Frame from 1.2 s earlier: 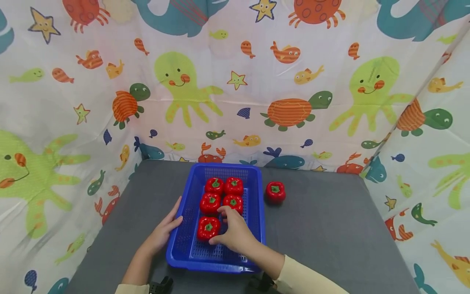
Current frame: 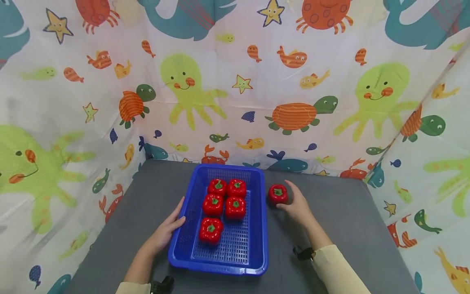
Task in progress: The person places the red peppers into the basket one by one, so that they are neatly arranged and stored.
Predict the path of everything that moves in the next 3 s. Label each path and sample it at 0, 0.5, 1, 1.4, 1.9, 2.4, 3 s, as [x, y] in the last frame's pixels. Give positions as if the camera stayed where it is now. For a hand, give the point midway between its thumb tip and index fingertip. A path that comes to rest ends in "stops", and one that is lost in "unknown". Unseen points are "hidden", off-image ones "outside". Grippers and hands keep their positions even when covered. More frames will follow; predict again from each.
red bell pepper: [278, 195] [280, 196] [286, 192] [273, 191] [245, 218] [236, 230] [235, 233]
right hand: [282, 190] [285, 194] [291, 189] [276, 191] [249, 217] [239, 230] [240, 231]

